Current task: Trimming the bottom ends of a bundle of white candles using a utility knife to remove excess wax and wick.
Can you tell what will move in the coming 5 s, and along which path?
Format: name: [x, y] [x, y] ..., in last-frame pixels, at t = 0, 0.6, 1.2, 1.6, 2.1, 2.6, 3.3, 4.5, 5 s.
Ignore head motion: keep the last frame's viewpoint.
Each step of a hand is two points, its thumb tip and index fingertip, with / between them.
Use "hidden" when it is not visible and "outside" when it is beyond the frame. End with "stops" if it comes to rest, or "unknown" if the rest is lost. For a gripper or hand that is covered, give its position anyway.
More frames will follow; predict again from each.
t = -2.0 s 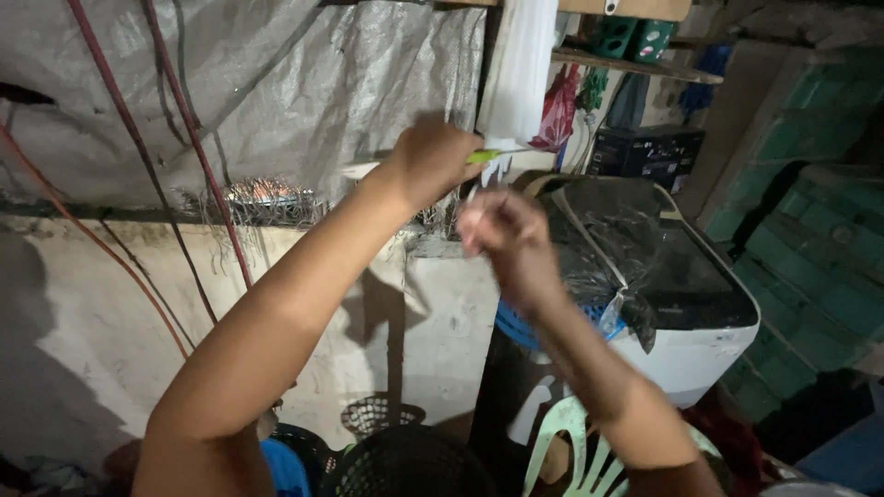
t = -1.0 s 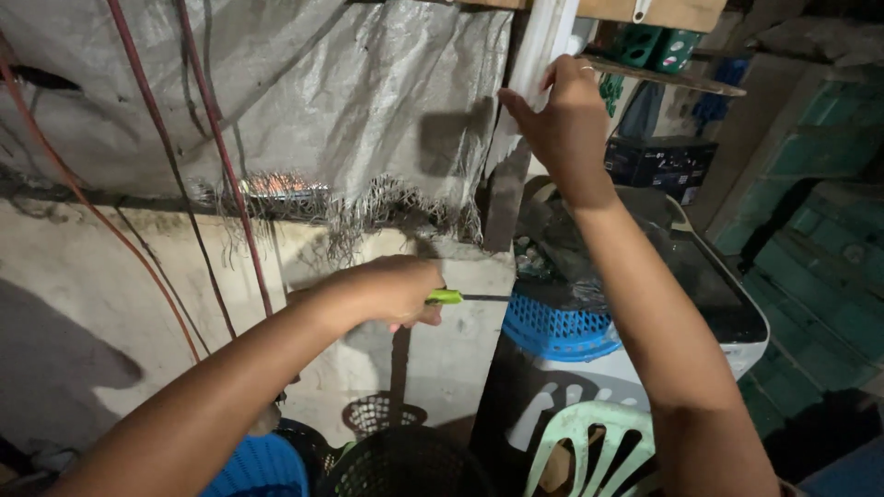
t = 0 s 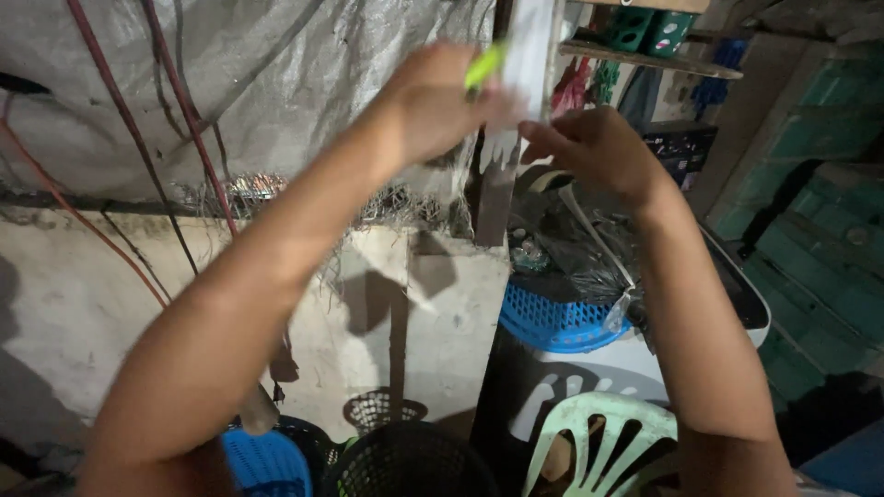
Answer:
green and white utility knife: [478, 72] [423, 56] [453, 77] [460, 87] [466, 107] [444, 158] [410, 147] [425, 158] [403, 143]
bundle of white candles: [528, 69] [509, 55] [525, 74] [512, 74] [514, 77] [514, 85] [524, 81] stops
left hand: [521, 101]/[481, 124] [472, 67]/[433, 80] [494, 102]/[472, 84] [499, 120]/[481, 85] [507, 126]/[485, 130] [454, 162]/[466, 150] [445, 154]/[430, 144] [462, 160]/[455, 173] [420, 164]/[414, 164]
right hand: [524, 125]/[523, 159] [457, 149]/[454, 166] [502, 141]/[486, 138] [521, 36]/[493, 73] outside/[499, 10] [523, 25]/[513, 50] [524, 65]/[520, 94] [461, 281]/[442, 302] [473, 303]/[468, 318]

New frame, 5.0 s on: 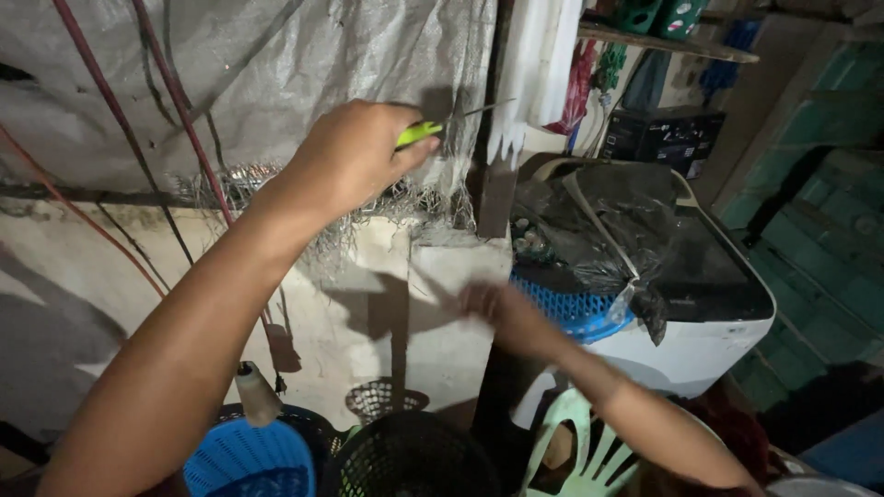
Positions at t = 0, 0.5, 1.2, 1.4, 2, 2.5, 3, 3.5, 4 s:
green and white utility knife: [406, 137] [389, 152] [403, 148] [403, 144] [418, 145] [470, 107] [445, 132] [412, 155] [410, 140]
bundle of white candles: [536, 72] [517, 60] [527, 65] [527, 69] [529, 68] [526, 71] [518, 64] [517, 63] [512, 73]
left hand: [423, 158]/[417, 158] [411, 175]/[403, 170] [425, 155]/[419, 161] [429, 151]/[419, 163] [446, 151]/[425, 167] [509, 119]/[491, 123] [480, 143]/[484, 141] [449, 162]/[431, 170] [431, 142]/[418, 168]
right hand: [478, 300]/[473, 316] [484, 128]/[487, 132] [492, 135]/[488, 145] [495, 138]/[493, 148] [442, 231]/[444, 237] [430, 374]/[414, 355] [492, 146]/[485, 152] [507, 136]/[485, 144] [518, 151]/[507, 160]

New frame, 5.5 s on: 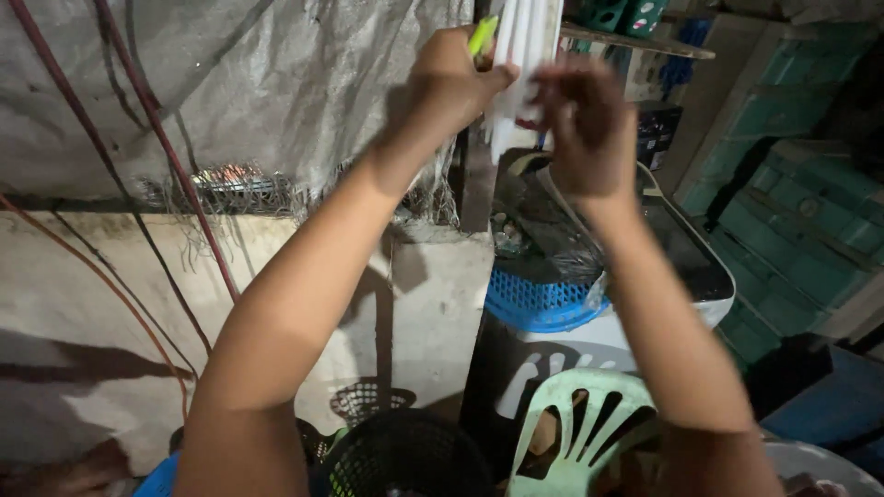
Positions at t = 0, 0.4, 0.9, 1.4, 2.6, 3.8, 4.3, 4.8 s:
green and white utility knife: [478, 44] [446, 98] [414, 152] [441, 72] [449, 75] [428, 155] [440, 145] [402, 113]
bundle of white candles: [525, 66] [507, 50] [514, 62] [510, 61] [507, 62] [514, 64] [515, 66] [508, 49]
left hand: [514, 71]/[491, 65] [496, 86]/[491, 91] [443, 142]/[443, 142] [480, 111]/[456, 113] [505, 88]/[492, 86] [489, 160]/[469, 178] [486, 140]/[469, 157] [439, 133]/[415, 144]
right hand: [539, 101]/[532, 97] [513, 59]/[518, 70] [524, 103]/[520, 103] [523, 123]/[520, 119] [492, 143]/[486, 138] [541, 137]/[536, 152] [521, 152]/[519, 169] [442, 391]/[429, 402]

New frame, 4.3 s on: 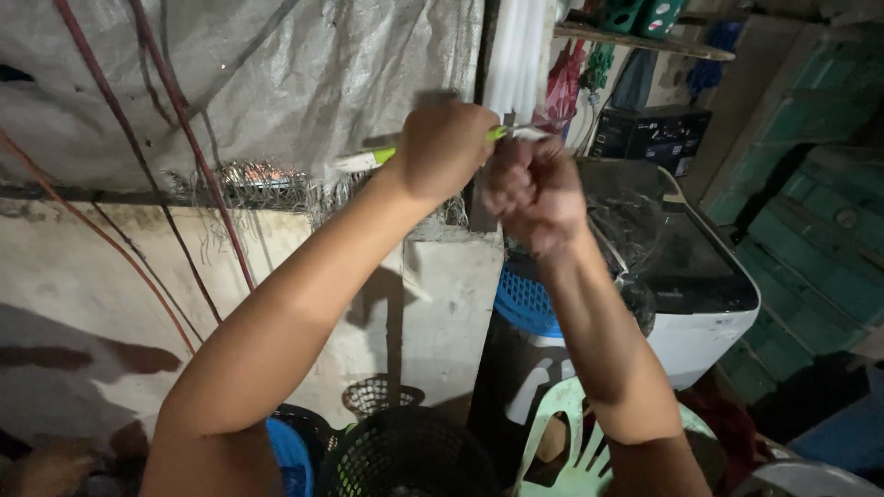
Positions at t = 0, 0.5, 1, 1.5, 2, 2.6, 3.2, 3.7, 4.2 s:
green and white utility knife: [449, 144] [410, 111] [482, 47] [459, 113] [409, 140] [504, 12] [484, 24] [409, 34] [449, 74]
bundle of white candles: [519, 66] [513, 50] [526, 55] [517, 47] [517, 69] [517, 61] [516, 65] [488, 75] [502, 81]
left hand: [494, 139]/[478, 156] [445, 131]/[423, 141] [519, 64]/[496, 39] [509, 119]/[507, 112] [444, 142]/[457, 137] [528, 33]/[519, 34] [527, 46]/outside [450, 61]/[429, 17] [491, 99]/[464, 76]
right hand: [524, 149]/[522, 166] [444, 383]/[431, 394] [448, 386]/[430, 378] [510, 71]/[511, 80] [532, 97]/[519, 92] [490, 227]/[485, 224] [468, 130]/[473, 97] [509, 101]/[484, 90] [508, 3]/[493, 12]

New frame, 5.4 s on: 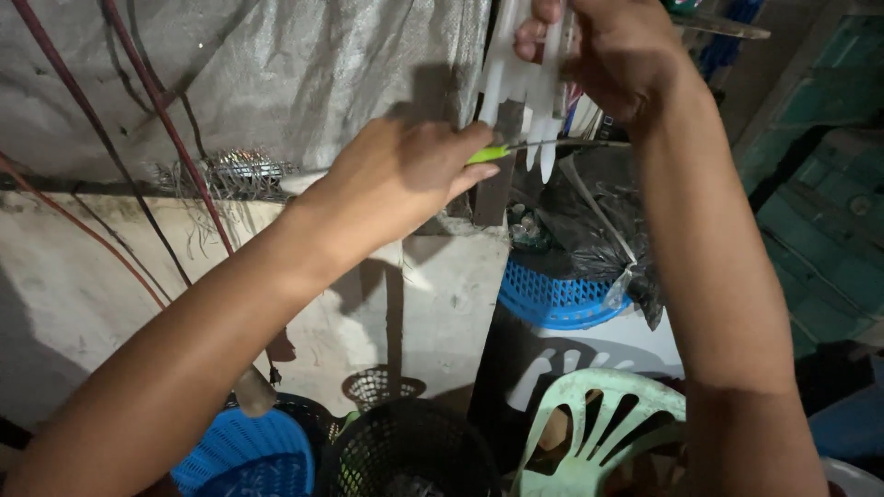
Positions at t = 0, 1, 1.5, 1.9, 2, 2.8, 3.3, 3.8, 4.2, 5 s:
green and white utility knife: [463, 159] [431, 132] [435, 136] [401, 180] [395, 161] [488, 22] [454, 62] [406, 135] [520, 7] outside
bundle of white candles: [528, 76] [537, 59] [546, 45] [526, 44] [526, 44] [531, 39] [524, 42] [526, 49] [535, 53] [508, 43]
left hand: [481, 177]/[473, 153] [466, 134]/[448, 153] [485, 141]/[463, 171] [414, 193]/[402, 190] [408, 180]/[402, 173] [535, 61]/[511, 27] [498, 79]/[479, 95] [429, 139]/[407, 157] [540, 24]/[520, 8] [453, 7]/outside
right hand: outside/[554, 21] [546, 131]/[514, 138] [552, 145]/[518, 172] [455, 430]/[424, 368] [449, 442]/[422, 381] [550, 81]/[552, 52] [511, 117]/[497, 111] [531, 107]/[509, 124] [478, 241]/[480, 248] [445, 126]/[422, 116]

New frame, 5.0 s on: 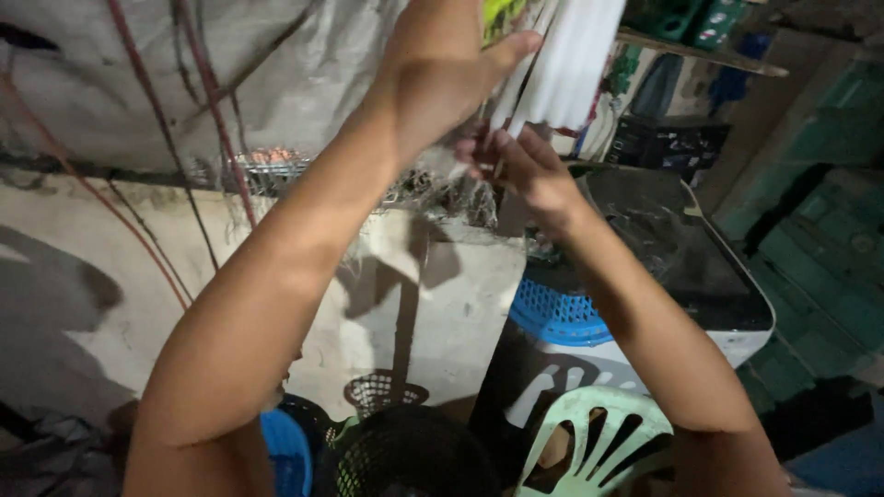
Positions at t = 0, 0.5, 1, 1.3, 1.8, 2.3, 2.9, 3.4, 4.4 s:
green and white utility knife: [497, 14] [532, 63] [482, 124] [461, 147] [457, 136] [469, 142] [486, 143] [447, 139] [454, 140]
bundle of white candles: [564, 66] [570, 94] [577, 93] [576, 94] [581, 95] [593, 90] [589, 79] stops
left hand: [531, 32]/outside [562, 105]/[549, 53] [510, 136]/[478, 148] [487, 155]/[472, 165] [461, 136]/[457, 153] [486, 139]/[485, 154] [517, 158]/[499, 160] [475, 164]/[440, 165] [455, 143]/[463, 155]
right hand: [501, 137]/[478, 126] [615, 21]/[553, 39] [599, 9]/[585, 33] [611, 14]/[591, 45] [614, 52]/[566, 93] [574, 149]/[555, 164] [460, 348]/[449, 377] [522, 241]/[524, 210] [575, 152]/[555, 160]

